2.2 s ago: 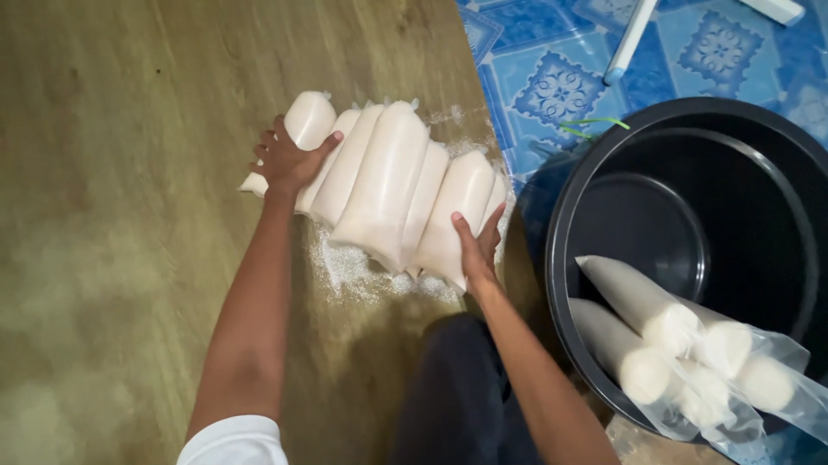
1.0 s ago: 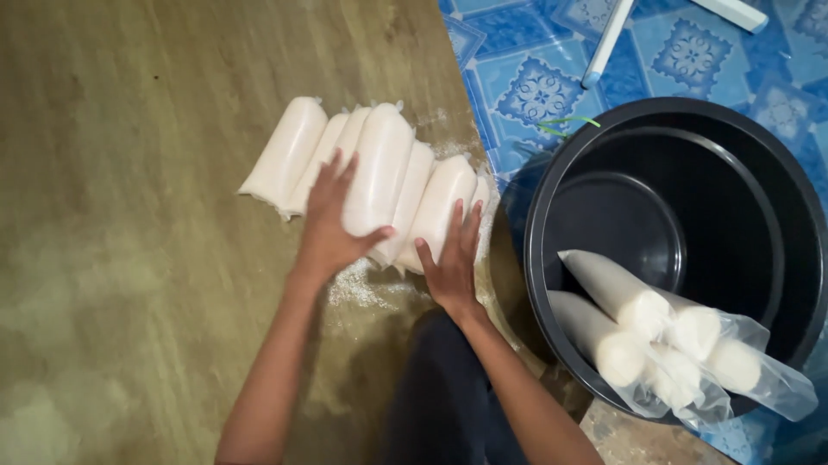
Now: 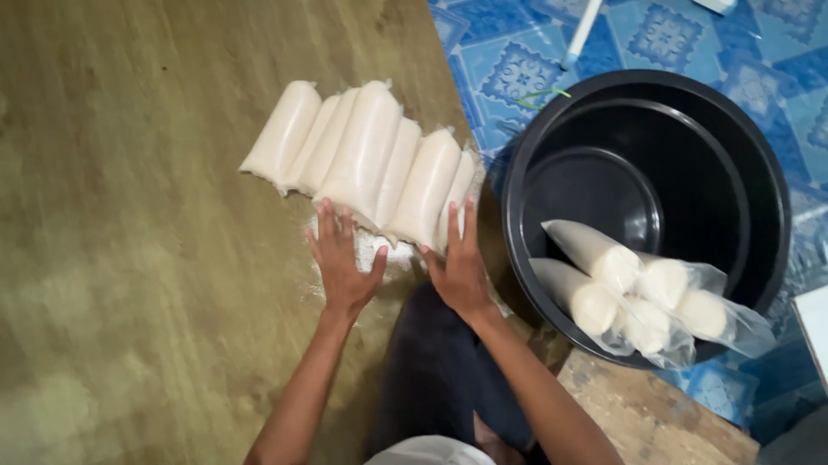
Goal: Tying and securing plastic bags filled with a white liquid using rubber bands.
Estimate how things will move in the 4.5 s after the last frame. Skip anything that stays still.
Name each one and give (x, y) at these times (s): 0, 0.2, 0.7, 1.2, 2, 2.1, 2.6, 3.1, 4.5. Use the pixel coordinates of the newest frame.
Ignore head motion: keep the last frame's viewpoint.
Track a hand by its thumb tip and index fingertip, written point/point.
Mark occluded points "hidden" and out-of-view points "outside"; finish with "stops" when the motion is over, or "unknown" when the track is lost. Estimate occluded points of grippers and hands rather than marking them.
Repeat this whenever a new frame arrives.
open clear plastic bag with white filling: (598, 254) (598, 254) (598, 254) (598, 254) (571, 269) (566, 264) (567, 266) (611, 266) outside
left hand: (388, 248)/(348, 207) (397, 268)/(391, 282) (518, 324)/(533, 320) (611, 361)/(625, 358) (564, 275)/(532, 270) (557, 269)/(531, 266) (543, 255)/(529, 257) (602, 238)/(586, 236) outside
right hand: (424, 249)/(451, 204) (431, 262)/(432, 264) (560, 342)/(567, 324) (678, 399)/(682, 389) (578, 292)/(597, 278) (576, 287)/(596, 274) (601, 269)/(600, 274) (661, 266)/(644, 272) outside

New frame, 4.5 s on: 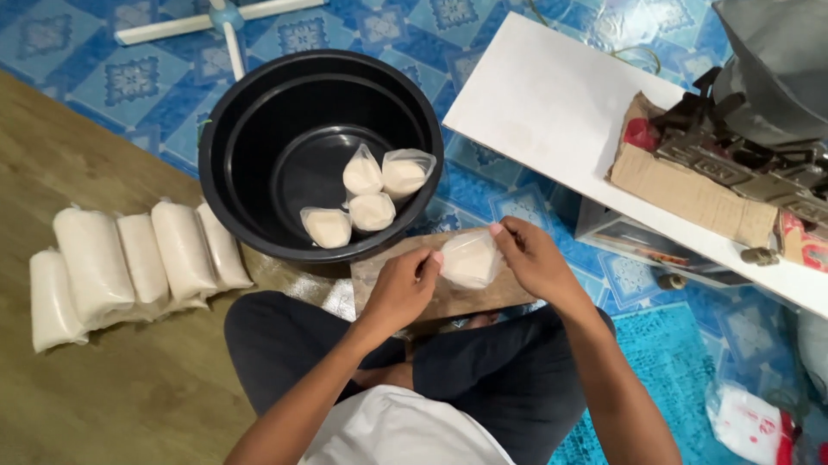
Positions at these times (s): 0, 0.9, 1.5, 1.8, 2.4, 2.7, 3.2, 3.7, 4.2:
left hand: (432, 253)/(439, 278) (463, 245)/(441, 263) (472, 247)/(435, 257) (453, 258)/(424, 276) (447, 245)/(428, 274) (439, 248)/(421, 282) (437, 245)/(422, 281) (439, 253)/(421, 284) (436, 245)/(422, 275)
right hand: (496, 227)/(495, 251) (513, 244)/(512, 273) (507, 245)/(505, 253) (516, 250)/(514, 262) (521, 255)/(518, 257) (524, 244)/(522, 261) (524, 237)/(536, 273) (523, 240)/(535, 278) (509, 240)/(522, 269)

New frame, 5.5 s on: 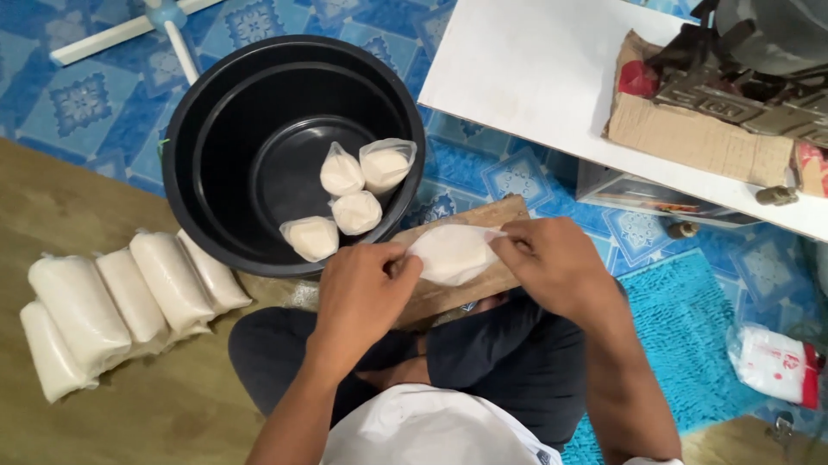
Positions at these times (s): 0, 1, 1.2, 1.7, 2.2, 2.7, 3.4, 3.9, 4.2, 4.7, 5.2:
open clear plastic bag with white filling: (453, 253) (446, 261) (444, 259) (426, 262) (461, 253) (467, 254) (463, 254) (442, 254) (454, 243) (409, 250) (444, 257)
left hand: (412, 255)/(402, 290) (407, 252)/(398, 287) (406, 253)/(393, 287) (415, 278)/(402, 275) (434, 289)/(419, 250) (423, 284)/(417, 270) (456, 300)/(435, 243) (463, 303)/(428, 218) (473, 280)/(449, 218) (443, 288)/(401, 238) (468, 298)/(438, 235)
right hand: (498, 236)/(506, 252) (484, 246)/(509, 268) (463, 310)/(480, 197) (430, 251)/(426, 246) (517, 219)/(500, 232) (519, 221)/(506, 236) (502, 226)/(490, 241) (450, 232)/(451, 241) (442, 261)/(436, 210) (437, 292)/(439, 246) (451, 309)/(457, 206)

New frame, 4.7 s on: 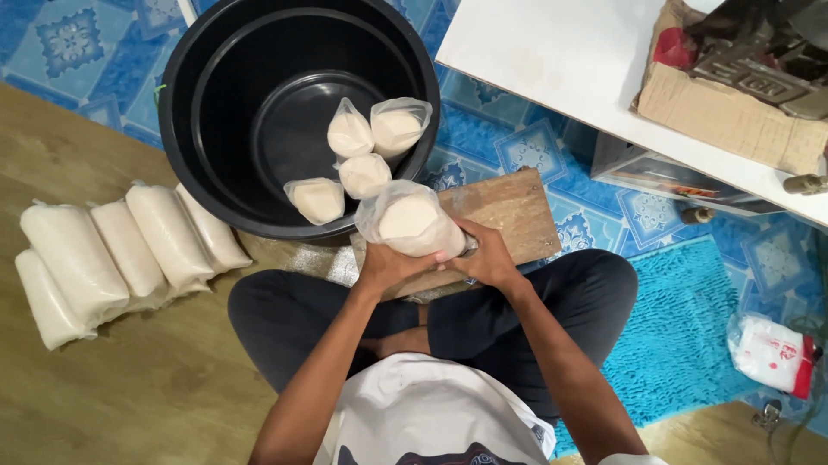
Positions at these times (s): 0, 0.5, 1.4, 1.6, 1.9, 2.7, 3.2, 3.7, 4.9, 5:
open clear plastic bag with white filling: (414, 223) (454, 235) (463, 239) (464, 237) (456, 245) (444, 237) (443, 236) (447, 237) stops
left hand: (448, 266)/(406, 211) (476, 278)/(448, 210) (478, 266)/(447, 210) (486, 268)/(450, 208) (456, 234)/(446, 230) (465, 268)/(448, 203) (464, 268)/(445, 202) (468, 267)/(460, 204) (465, 261)/(458, 218) (461, 261)/(454, 214)
right hand: (440, 269)/(445, 221) (460, 290)/(471, 181) (492, 282)/(479, 191) (492, 283)/(492, 191) (489, 235)/(496, 234) (509, 197)/(502, 191) (492, 279)/(457, 198) (497, 231)/(498, 234) (497, 230)/(517, 236) (490, 233)/(512, 236)

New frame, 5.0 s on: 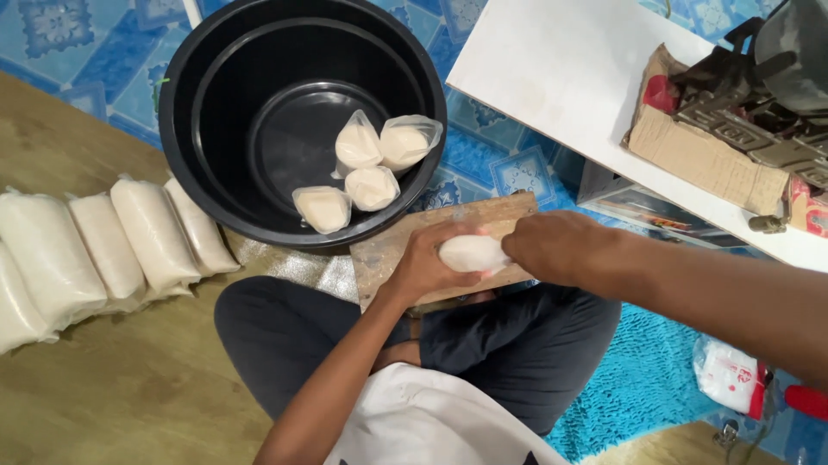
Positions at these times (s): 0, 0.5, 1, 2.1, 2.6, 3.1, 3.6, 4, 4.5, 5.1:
open clear plastic bag with white filling: (472, 253) (482, 268) (474, 254) (465, 257) (462, 255) (464, 253) (469, 251) (478, 255) (484, 262) (467, 259)
left hand: (487, 278)/(482, 233) (476, 309)/(468, 228) (491, 293)/(475, 241) (483, 288)/(475, 240) (484, 280)/(481, 240) (489, 271)/(479, 241) (490, 269)/(477, 238) (505, 283)/(497, 228) (481, 261)/(476, 258) (504, 299)/(487, 228)
right hand: (507, 254)/(527, 258) (505, 228)/(502, 233) (481, 226)/(478, 178) (486, 302)/(495, 227) (490, 268)/(508, 257) (506, 243)/(529, 261) (513, 243)/(542, 258) (500, 244)/(534, 259) (508, 287)/(516, 221) (492, 240)/(507, 248)

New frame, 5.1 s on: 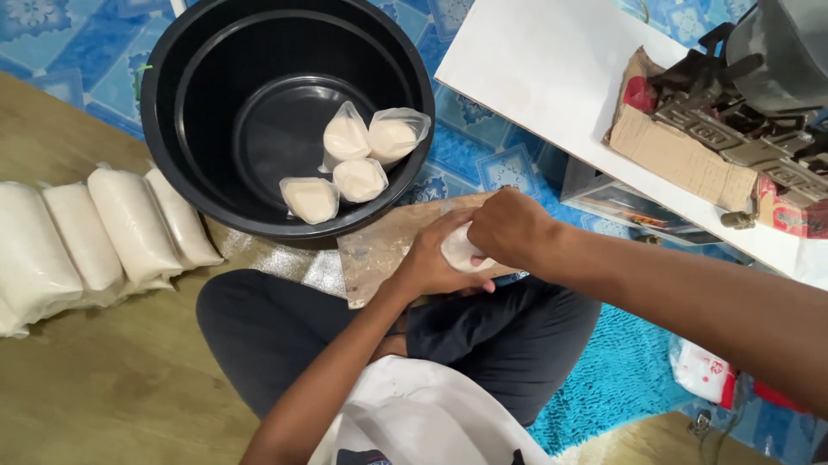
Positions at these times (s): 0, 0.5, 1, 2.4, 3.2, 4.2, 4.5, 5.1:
open clear plastic bag with white filling: (463, 249) (462, 243) (468, 244) (507, 254) (494, 261) (480, 254) (472, 256) (482, 261)
left hand: (500, 286)/(482, 218) (495, 260)/(480, 233) (494, 262)/(483, 233) (501, 240)/(501, 226) (464, 253)/(454, 247) (453, 245)/(447, 254) (451, 251)/(437, 252) (460, 265)/(432, 269)
right hand: (486, 231)/(502, 239) (492, 228)/(508, 240) (504, 234)/(523, 244) (551, 240)/(546, 237) (548, 256)/(550, 255) (503, 254)/(513, 257) (499, 247)/(511, 250) (509, 256)/(539, 286)

